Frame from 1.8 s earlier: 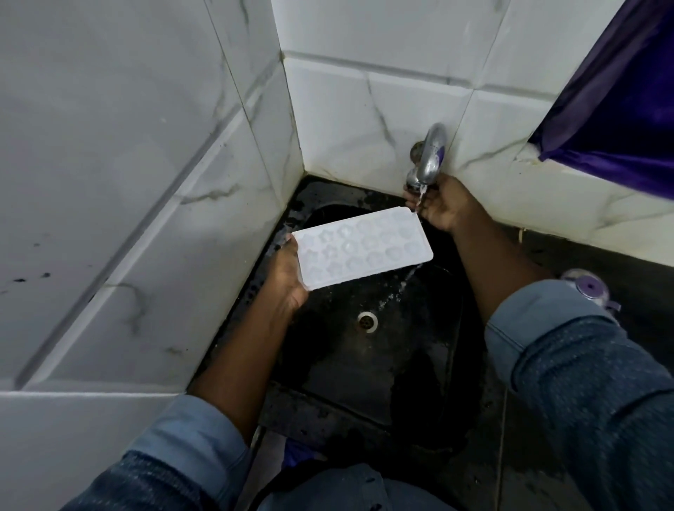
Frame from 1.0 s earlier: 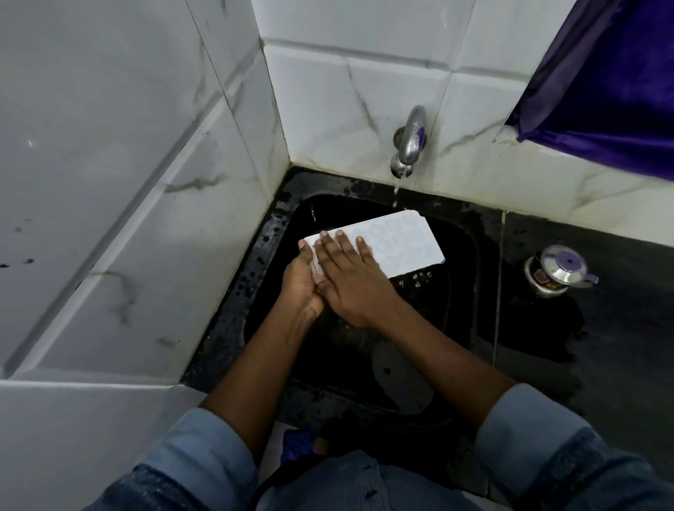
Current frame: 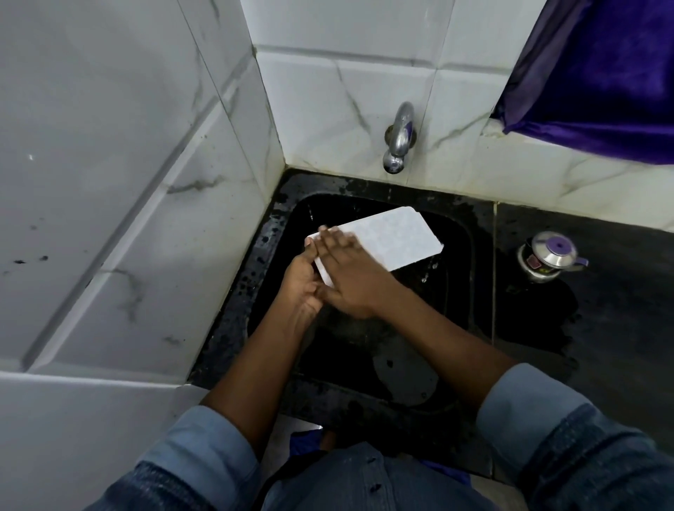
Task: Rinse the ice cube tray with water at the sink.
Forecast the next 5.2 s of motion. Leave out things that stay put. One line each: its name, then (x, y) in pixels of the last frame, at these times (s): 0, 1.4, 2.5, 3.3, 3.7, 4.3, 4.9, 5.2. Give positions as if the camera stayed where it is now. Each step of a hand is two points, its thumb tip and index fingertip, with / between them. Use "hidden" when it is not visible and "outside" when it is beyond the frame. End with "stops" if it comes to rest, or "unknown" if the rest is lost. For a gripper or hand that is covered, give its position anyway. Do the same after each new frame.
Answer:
white ice cube tray: (375, 247) (369, 250) (368, 255) (359, 258) (369, 242) (387, 197) (396, 181) (397, 178)
left hand: (313, 241)/(334, 239) (303, 243)/(334, 249) (301, 245)/(331, 248) (294, 249)/(324, 251) (302, 227)/(323, 237) (294, 184)/(305, 169) (261, 169)/(281, 143) (245, 153)/(276, 127)
right hand: (309, 281)/(322, 236) (336, 292)/(346, 240) (378, 261)/(406, 222) (380, 274)/(393, 230) (421, 222)/(420, 231) (483, 186)/(474, 201) (509, 205)/(510, 178) (511, 215)/(517, 179)

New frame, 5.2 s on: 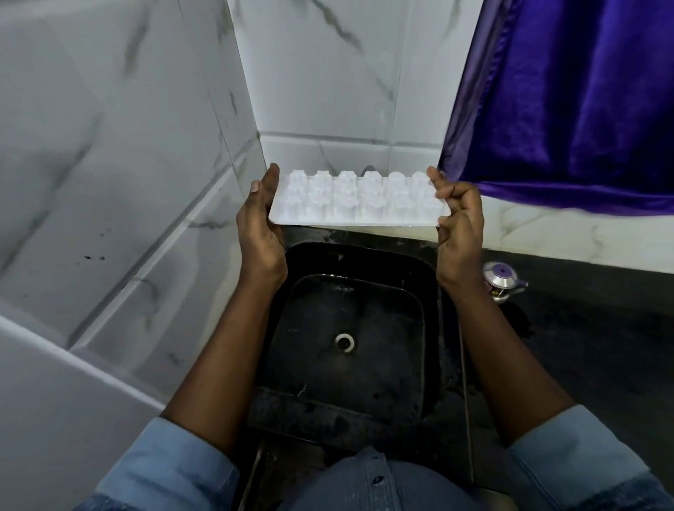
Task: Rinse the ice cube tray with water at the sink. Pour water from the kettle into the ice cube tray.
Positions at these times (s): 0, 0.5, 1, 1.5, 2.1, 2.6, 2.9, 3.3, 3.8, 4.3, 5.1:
white ice cube tray: (359, 199) (356, 257) (348, 266) (355, 262) (353, 257) (365, 281) (367, 298) (379, 303) (414, 299) (416, 308) (424, 328)
small steel kettle: (499, 282) (499, 282) (499, 282) (499, 282) (499, 282) (499, 282) (499, 282) (499, 282) (499, 282) (497, 281) (513, 274)
left hand: (261, 181)/(279, 172) (293, 220)/(310, 230) (280, 233)/(305, 242) (306, 230)/(322, 249) (299, 231)/(316, 234) (317, 257)/(326, 246) (331, 266)/(339, 279) (324, 265)/(346, 277) (358, 270)/(381, 278) (365, 283)/(384, 293) (363, 303)/(389, 311)
right hand: (437, 223)/(435, 198) (407, 262)/(393, 252) (395, 263)/(387, 262) (405, 255)/(395, 253) (406, 256)/(397, 256) (412, 276)/(403, 283) (424, 287)/(413, 301) (509, 286)/(501, 295) (548, 271)/(538, 280) (524, 269)/(522, 286) (536, 263)/(540, 281)

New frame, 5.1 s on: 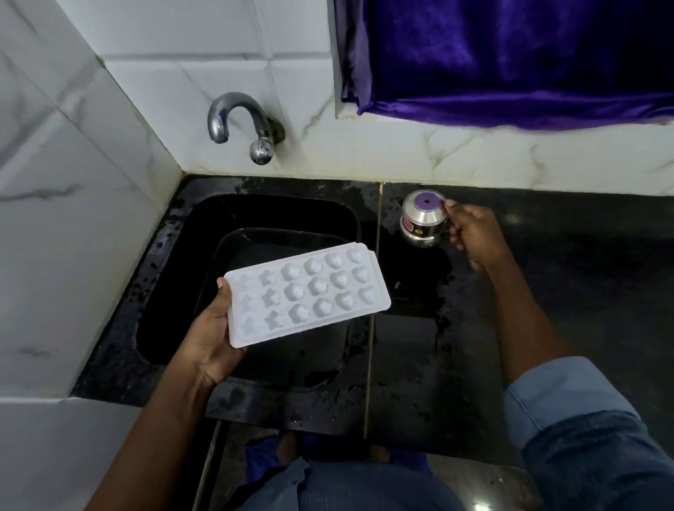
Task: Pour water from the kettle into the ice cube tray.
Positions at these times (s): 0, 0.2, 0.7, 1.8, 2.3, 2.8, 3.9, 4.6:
white ice cube tray: (306, 294) (309, 290) (325, 296) (325, 303) (321, 303) (320, 302) (323, 305) (326, 306)
small steel kettle: (423, 217) (447, 208) (471, 244) (447, 247) (446, 243) (445, 240) (422, 228) (411, 225)
left hand: (224, 276)/(265, 279) (218, 269)/(267, 271) (237, 260)/(285, 268) (229, 268)/(283, 275) (225, 269)/(279, 276) (224, 268)/(276, 276) (229, 266)/(282, 276) (234, 266)/(285, 276)
right hand: (448, 202)/(449, 224) (476, 187)/(478, 211) (503, 211)/(510, 239) (471, 211)/(492, 248) (470, 202)/(494, 243) (468, 198)/(493, 237) (436, 183)/(464, 221) (428, 175)/(452, 213)

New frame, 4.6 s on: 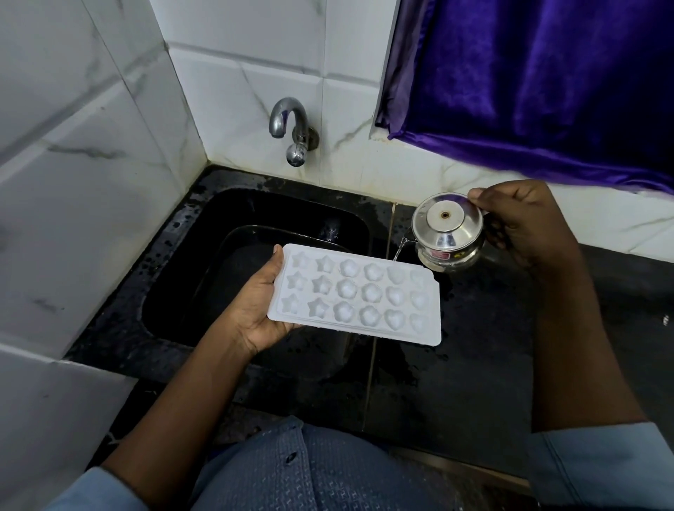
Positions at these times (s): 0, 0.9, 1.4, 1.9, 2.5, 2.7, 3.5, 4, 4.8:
white ice cube tray: (357, 294) (360, 297) (362, 299) (362, 304) (361, 306) (362, 307) stops
small steel kettle: (449, 231) (434, 224) (427, 225) (413, 225) (408, 226) (406, 226) (387, 223) (383, 223) (360, 215)
left hand: (281, 245)/(322, 263) (285, 249)/(325, 267) (286, 249)/(328, 268) (285, 253)/(326, 272) (282, 255)/(325, 273) (283, 257)/(325, 275) (287, 259)/(330, 278) stops
right hand: (470, 191)/(488, 224) (457, 184)/(471, 215) (450, 183)/(464, 217) (433, 181)/(451, 215) (427, 182)/(449, 218) (426, 182)/(444, 218) (402, 178)/(422, 213) (399, 178)/(417, 213) (372, 168)/(395, 202)

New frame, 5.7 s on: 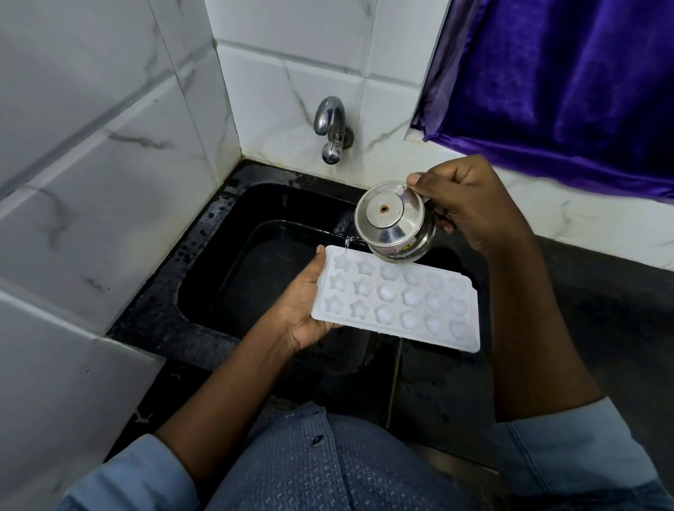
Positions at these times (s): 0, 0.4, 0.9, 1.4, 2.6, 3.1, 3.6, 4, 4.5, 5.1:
white ice cube tray: (398, 297) (397, 296) (394, 294) (384, 290) (375, 284) (375, 284) (374, 284) (367, 277) (370, 277) (373, 276)
small steel kettle: (394, 220) (392, 222) (389, 220) (403, 225) (425, 223) (430, 222) (430, 221) (447, 226) (452, 228) (454, 225)
left hand: (323, 247)/(363, 265) (323, 245)/(361, 263) (320, 244)/(361, 261) (308, 242)/(351, 260) (298, 238)/(339, 256) (300, 237)/(341, 255) (300, 237)/(339, 256) (292, 232)/(334, 249) (298, 232)/(339, 249) (302, 231)/(343, 249)
right hand: (409, 176)/(438, 210) (403, 177)/(436, 211) (400, 173)/(434, 207) (415, 182)/(450, 215) (441, 180)/(467, 217) (448, 175)/(468, 213) (448, 174)/(471, 213) (468, 180)/(484, 217) (476, 181)/(492, 220) (478, 178)/(491, 217)

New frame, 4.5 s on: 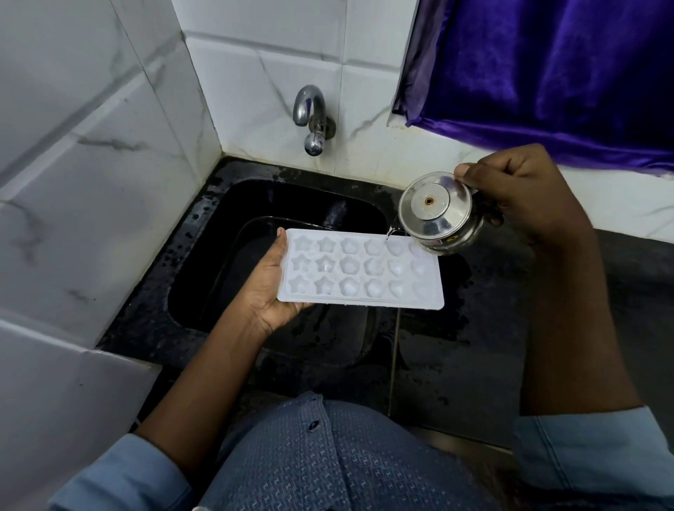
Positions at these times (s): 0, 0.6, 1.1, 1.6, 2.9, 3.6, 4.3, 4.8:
white ice cube tray: (361, 268) (364, 266) (357, 262) (357, 263) (337, 263) (335, 265) (364, 271) (365, 269)
small steel kettle: (439, 213) (442, 210) (455, 217) (457, 220) (459, 225) (443, 225) (360, 220) (345, 225)
left hand: (284, 228)/(328, 242) (289, 227)/(332, 242) (281, 223)/(324, 238) (282, 226)/(326, 239) (261, 224)/(307, 238) (259, 226)/(303, 238) (286, 228)/(330, 245) (286, 228)/(328, 241)
right hand: (460, 163)/(479, 202) (462, 160)/(478, 199) (475, 172)/(489, 208) (477, 175)/(491, 212) (473, 184)/(490, 217) (456, 183)/(480, 216) (364, 176)/(409, 203) (345, 184)/(388, 205)

